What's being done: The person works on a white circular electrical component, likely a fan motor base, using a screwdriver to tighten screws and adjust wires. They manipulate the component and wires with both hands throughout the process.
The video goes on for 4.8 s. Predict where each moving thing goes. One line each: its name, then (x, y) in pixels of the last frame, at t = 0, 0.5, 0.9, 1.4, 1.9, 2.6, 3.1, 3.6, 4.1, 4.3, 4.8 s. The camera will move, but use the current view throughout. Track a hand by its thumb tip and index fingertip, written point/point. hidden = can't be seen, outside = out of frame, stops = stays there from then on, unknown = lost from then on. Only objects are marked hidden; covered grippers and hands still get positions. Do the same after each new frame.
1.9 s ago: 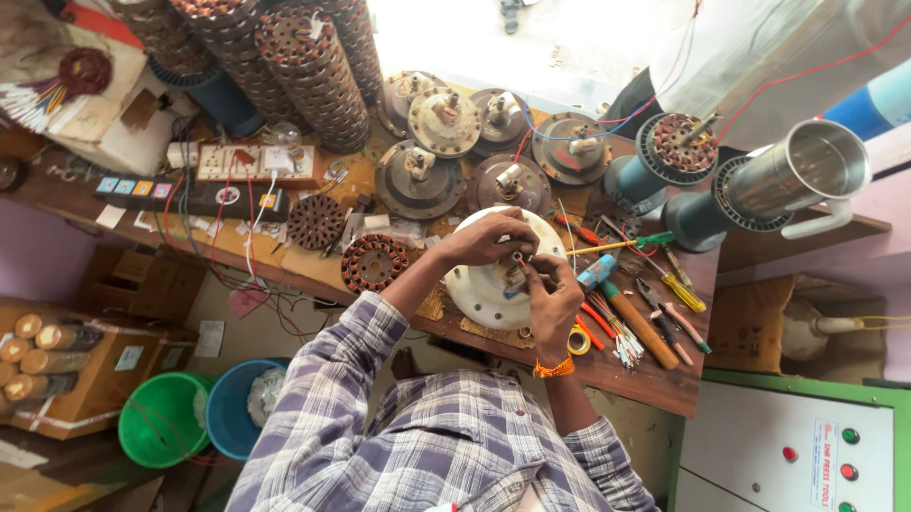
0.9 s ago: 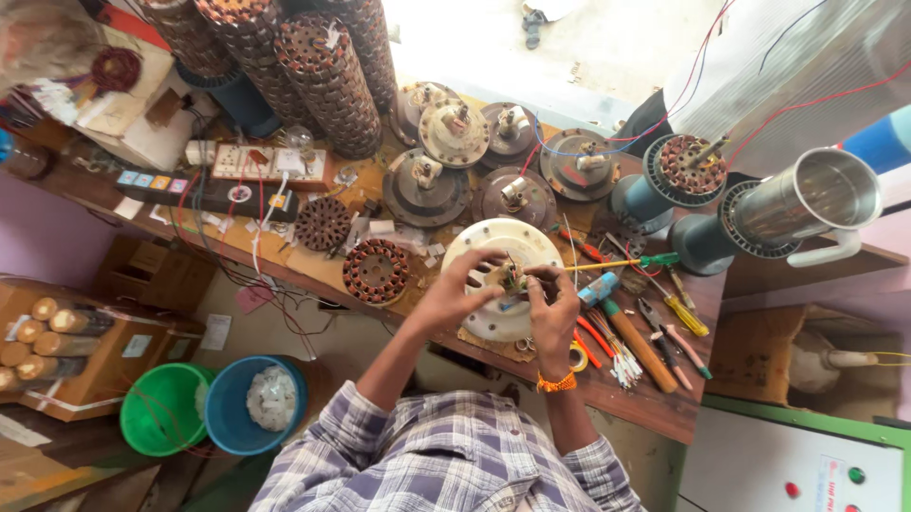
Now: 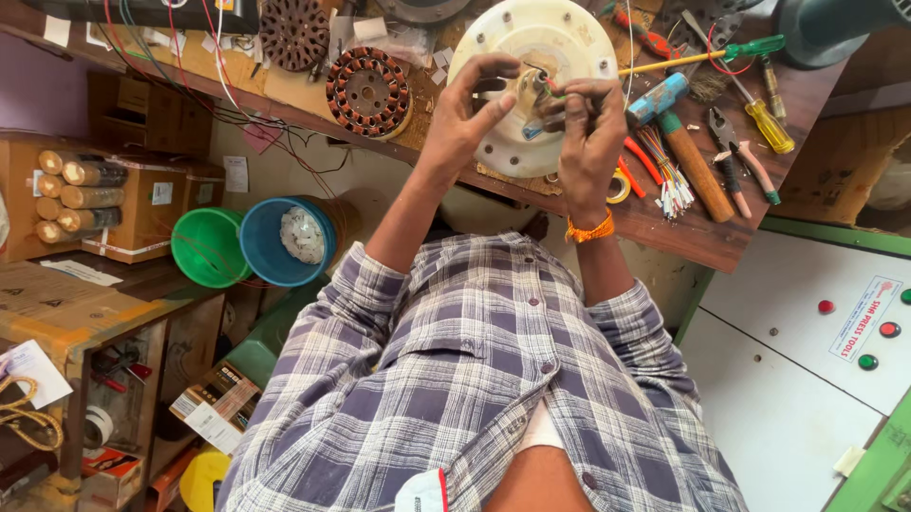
small cream plastic shaft bracket: (535, 97) (539, 100) (534, 96) (532, 97) (534, 92) (534, 83) (528, 97) (522, 100) (515, 102) stops
left hand: (515, 100)/(515, 66) (543, 83)/(539, 71) (521, 85)/(519, 73) (525, 97)/(509, 37) (527, 116)/(540, 19) (537, 104)/outside (539, 109)/(538, 25) (546, 104)/(552, 52) (534, 108)/(532, 43) (533, 107)/(531, 48) (526, 115)/(538, 79)
right hand: (571, 92)/(572, 90) (549, 91)/(564, 85) (553, 90)/(562, 81) (545, 102)/(551, 87) (549, 97)/(624, 9) (546, 94)/(596, 19) (630, 123)/(631, 101) (661, 172)/(659, 162) (643, 173)/(636, 170) (644, 170)/(632, 168) (641, 169)/(620, 165)

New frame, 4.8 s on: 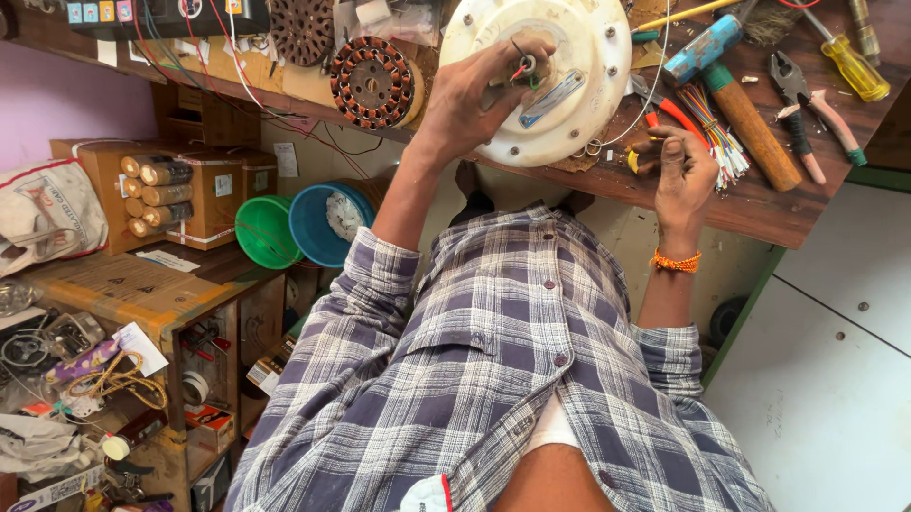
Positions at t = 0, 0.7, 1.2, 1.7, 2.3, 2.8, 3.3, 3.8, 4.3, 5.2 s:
left hand: (529, 94)/(536, 55) (537, 83)/(533, 47) (534, 86)/(531, 47) (532, 87)/(541, 34) (534, 88)/(530, 34) (530, 93)/(530, 37) (541, 87)/(529, 36) (533, 92)/(527, 37) (534, 77)/(528, 44) (515, 83)/(527, 45)
right hand: (671, 137)/(654, 131) (689, 153)/(659, 146) (687, 162)/(656, 153) (624, 105)/(610, 98) (540, 103)/(549, 75) (543, 108)/(535, 81) (567, 98)/(550, 79) (554, 114)/(541, 80) (624, 98)/(607, 85) (690, 142)/(664, 149)

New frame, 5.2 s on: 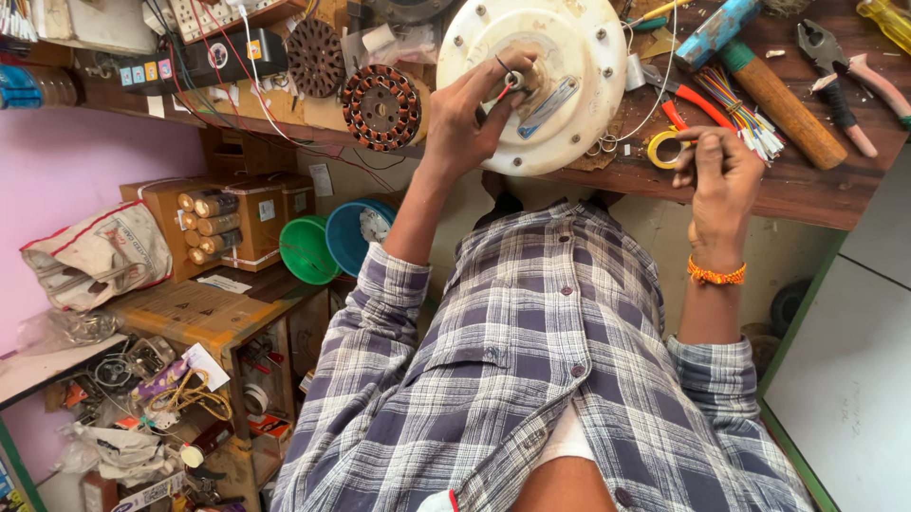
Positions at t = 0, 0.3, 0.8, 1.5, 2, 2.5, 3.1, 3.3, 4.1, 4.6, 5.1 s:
short green-handled screwdriver: hidden hidden hidden hidden hidden hidden hidden hidden (652, 82) (585, 125) (587, 119)
small cream plastic shaft bracket: (501, 94) (504, 92) (499, 93) (496, 92) (503, 92) (522, 85) (527, 83) (527, 83) (500, 97) stops
left hand: (518, 96)/(523, 60) (516, 92)/(523, 64) (513, 96)/(523, 64) (512, 91)/(520, 66) (511, 94)/(523, 69) (515, 90)/(539, 63) (551, 88)/(521, 34) (546, 103)/(497, 62) (529, 100)/(513, 43) (526, 102)/(510, 58) (533, 104)/(520, 56)
right hand: (707, 130)/(682, 140) (751, 142)/(710, 150) (731, 156)/(689, 154) (761, 165)/(703, 165) (690, 131)/(650, 135) (687, 76)/(657, 87) (589, 42)/outside (616, 31)/(641, 9) (650, 89)/(655, 72) (571, 134)/(582, 110) (591, 124)/(586, 110)

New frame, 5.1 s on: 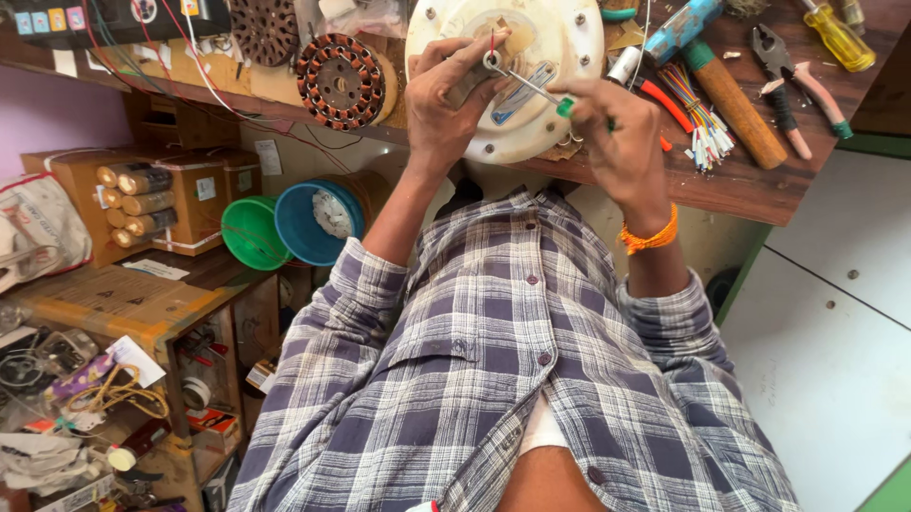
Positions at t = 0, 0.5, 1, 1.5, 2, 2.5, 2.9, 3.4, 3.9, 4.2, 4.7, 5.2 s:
short green-handled screwdriver: (564, 104) (594, 95) (618, 72) (612, 76) (622, 77) (623, 88) (617, 88) (619, 82) (611, 88) (606, 90) (634, 80) (595, 48)
small cream plastic shaft bracket: (474, 80) (501, 70) (520, 65) (518, 68) (524, 63) (515, 72) (514, 73) (513, 72) (509, 72) (510, 73) (514, 71) (528, 66)
left hand: (507, 85)/(497, 31) (527, 76)/(514, 26) (550, 66)/(528, 17) (546, 69)/(526, 18) (548, 69)/(526, 19) (545, 75)/(525, 26) (544, 77)/(525, 29) (543, 75)/(523, 27) (540, 76)/(520, 28) (540, 78)/(520, 28) (541, 76)/(523, 28) (529, 76)/(518, 33)
right hand: (569, 109)/(562, 94) (573, 98)/(563, 65) (591, 72)/outside (586, 100)/(633, 55) (608, 73)/(633, 80) (619, 78)/(629, 93) (619, 80)/(622, 66) (612, 66)/(622, 87) (603, 69)/(608, 92) (595, 79)/(606, 68) (612, 85)/(633, 61) (551, 53)/(570, 57)

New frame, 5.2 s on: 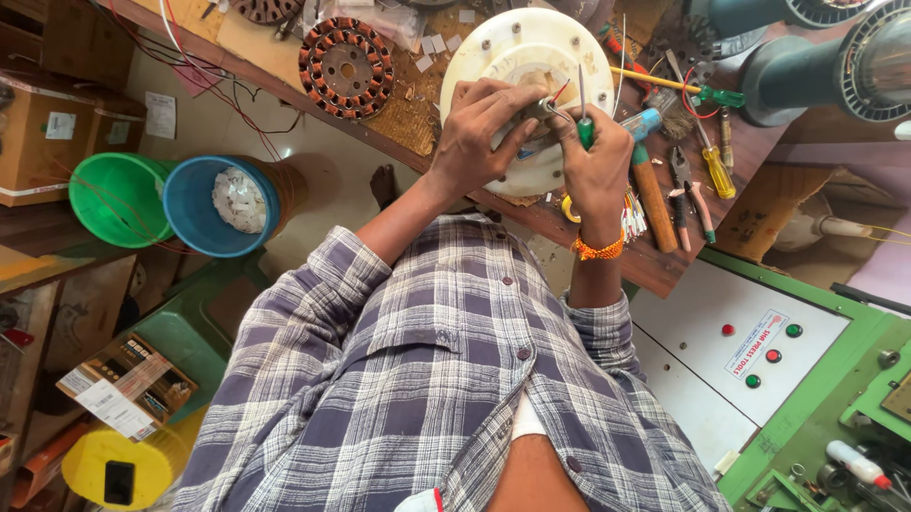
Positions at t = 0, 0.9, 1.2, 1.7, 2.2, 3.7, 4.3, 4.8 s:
white round fan motor: (527, 102) (527, 102) (527, 102) (527, 102) (527, 102) (527, 102) (477, 93) (360, 26)
short green-handled screwdriver: (584, 119) (585, 132) (573, 128) (579, 144) (579, 135) (699, 213) (630, 258) hidden
small cream plastic shaft bracket: (532, 115) (541, 111) (537, 109) (540, 113) (544, 111) (668, 190) (628, 227) hidden
left hand: (534, 124)/(541, 87) (534, 112)/(541, 81) (531, 111)/(540, 80) (534, 115)/(540, 85) (536, 114)/(541, 84) (535, 120)/(558, 38) outside/(401, 45) outside
right hand: (552, 112)/(560, 120) (554, 111)/(572, 114) (547, 111)/(561, 121) (550, 120)/(563, 115) (553, 117)/(566, 126) (712, 206)/(699, 200) (661, 248)/(648, 231) unknown

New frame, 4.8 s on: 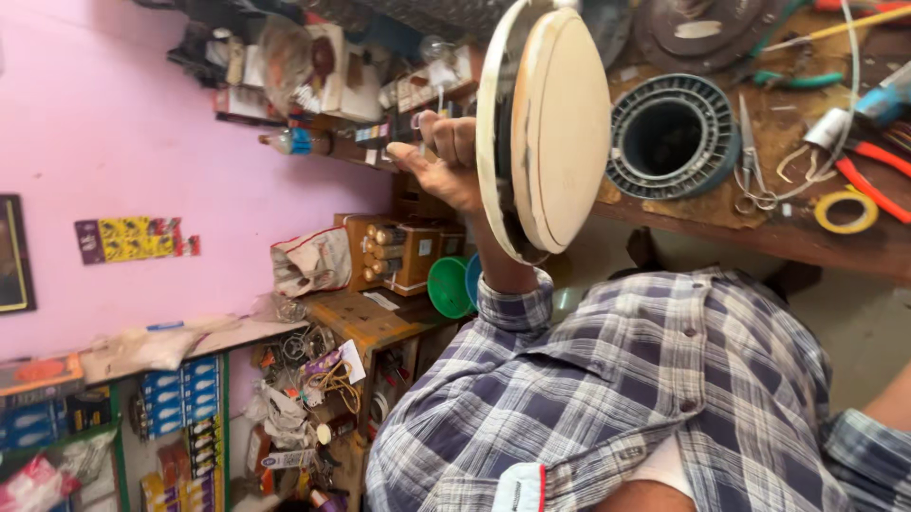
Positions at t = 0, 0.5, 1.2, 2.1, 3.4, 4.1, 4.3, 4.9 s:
white round fan motor: (541, 131) (538, 125) (604, 138) (642, 142) (643, 151) stops
short green-handled screwdriver: hidden hidden (778, 60) outside outside outside outside (823, 169)
small cream plastic shaft bracket: hidden hidden (697, 57) outside outside outside stops
left hand: (386, 138)/(435, 154) (377, 161)/(430, 161) (411, 151)/(480, 155) (588, 148)/(609, 153) (607, 161)/(592, 178) (613, 173)/(630, 110) (650, 176)/(653, 127) (563, 189)/(565, 181)

